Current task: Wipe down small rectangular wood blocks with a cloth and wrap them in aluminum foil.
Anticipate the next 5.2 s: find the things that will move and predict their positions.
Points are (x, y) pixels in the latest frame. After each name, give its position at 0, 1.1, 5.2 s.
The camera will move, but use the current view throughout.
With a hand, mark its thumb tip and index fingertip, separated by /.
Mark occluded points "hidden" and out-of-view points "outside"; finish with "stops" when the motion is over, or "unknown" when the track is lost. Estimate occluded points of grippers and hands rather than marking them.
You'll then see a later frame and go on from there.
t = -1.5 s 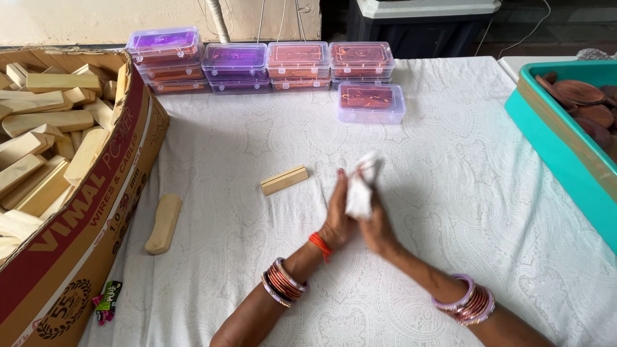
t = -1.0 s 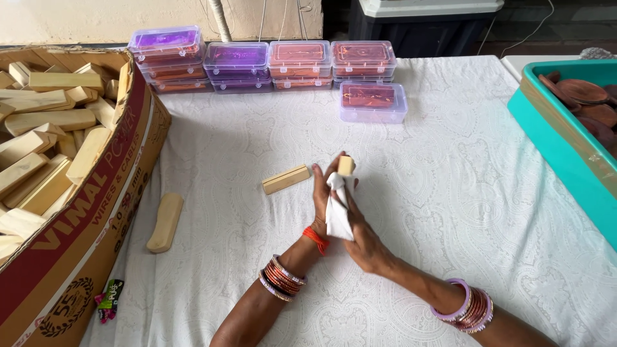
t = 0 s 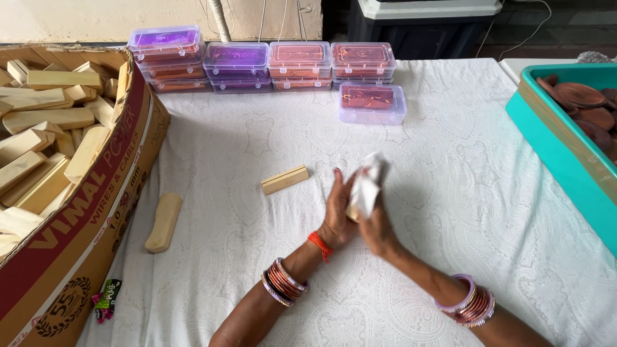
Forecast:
white cloth: (365, 187) (384, 173) hidden
small grooved wood block: (357, 201) (360, 194) (344, 215)
left hand: (333, 172)/(367, 171) (361, 184)/(369, 164) (87, 194)/(64, 181)
right hand: (358, 204)/(367, 169) (371, 187)/(381, 160) unknown

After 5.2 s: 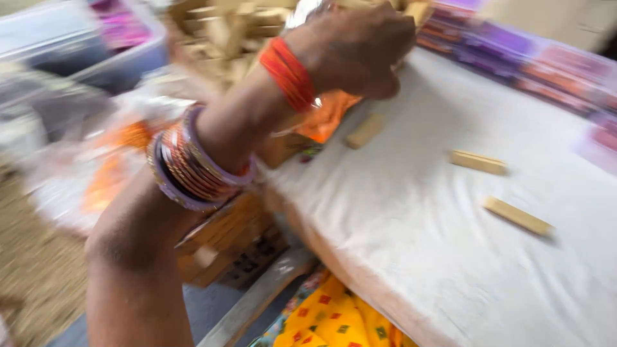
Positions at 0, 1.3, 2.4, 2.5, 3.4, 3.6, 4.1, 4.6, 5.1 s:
white cloth: hidden outside (365, 130) (373, 119) stops
small grooved wood block: (518, 217) (518, 217) (518, 217) (524, 218) (570, 223) outside outside stops
silver and orange foil sheet: (323, 101) (470, 197) (489, 209) (492, 208) (511, 212) (516, 232) (529, 232) (492, 267) (489, 252)
left hand: (381, 76)/(376, 61) (481, 211)/(471, 206) (476, 240)/(494, 227) (476, 237)/(490, 228) (502, 202)/(498, 205) (514, 243)/(508, 239) (549, 270)/(539, 251) (543, 263)/(525, 255) (503, 244)/(511, 223)

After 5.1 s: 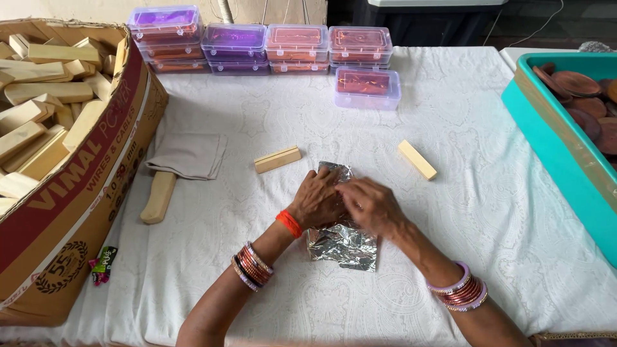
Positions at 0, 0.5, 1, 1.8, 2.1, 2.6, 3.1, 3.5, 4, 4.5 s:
small grooved wood block: (417, 159) (417, 159) (417, 159) (417, 159) (417, 159) (417, 159) (417, 159) (417, 159) (415, 155) (355, 151)
silver and orange foil sheet: (343, 222) (352, 216) (351, 210) (340, 215) (340, 218) (337, 173) (361, 207) (374, 206) (348, 206) (343, 206)
left hand: (351, 206)/(348, 183) (346, 185)/(361, 169) (341, 174)/(360, 161) (343, 176)/(344, 160) (344, 188)/(344, 165) (332, 214)/(313, 214) (347, 187)/(343, 179) (368, 183)/(367, 160) (342, 186)/(370, 173) (355, 198)/(365, 177)
right hand: (351, 189)/(344, 181) (337, 212)/(342, 196) (331, 267)/(317, 237) (357, 202)/(377, 161) (358, 178)/(360, 158) (381, 168)/(383, 170) (386, 246)/(383, 252) (371, 257)/(365, 262) (414, 168)/(428, 148) (362, 163)/(360, 153)

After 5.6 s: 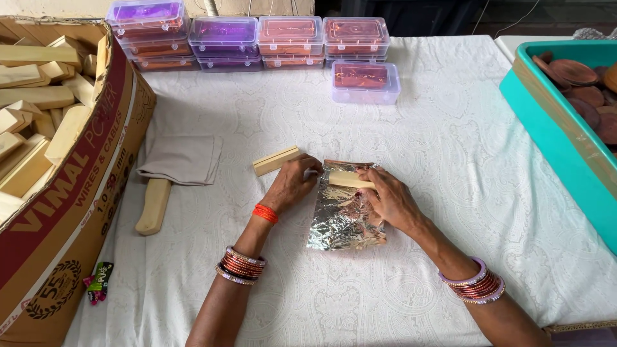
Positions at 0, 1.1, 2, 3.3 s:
small grooved wood block: (351, 180) (352, 187) (363, 185) (354, 186)
small grooved wood block: (277, 160) (278, 161) (358, 179) (354, 178)
left hand: (315, 176)/(321, 170) (283, 168)/(274, 155) (360, 190)/(362, 174) (336, 197)/(341, 168)
right hand: (361, 191)/(362, 178) (354, 202)/(357, 177) (377, 173)/(363, 171) (369, 200)/(361, 175)

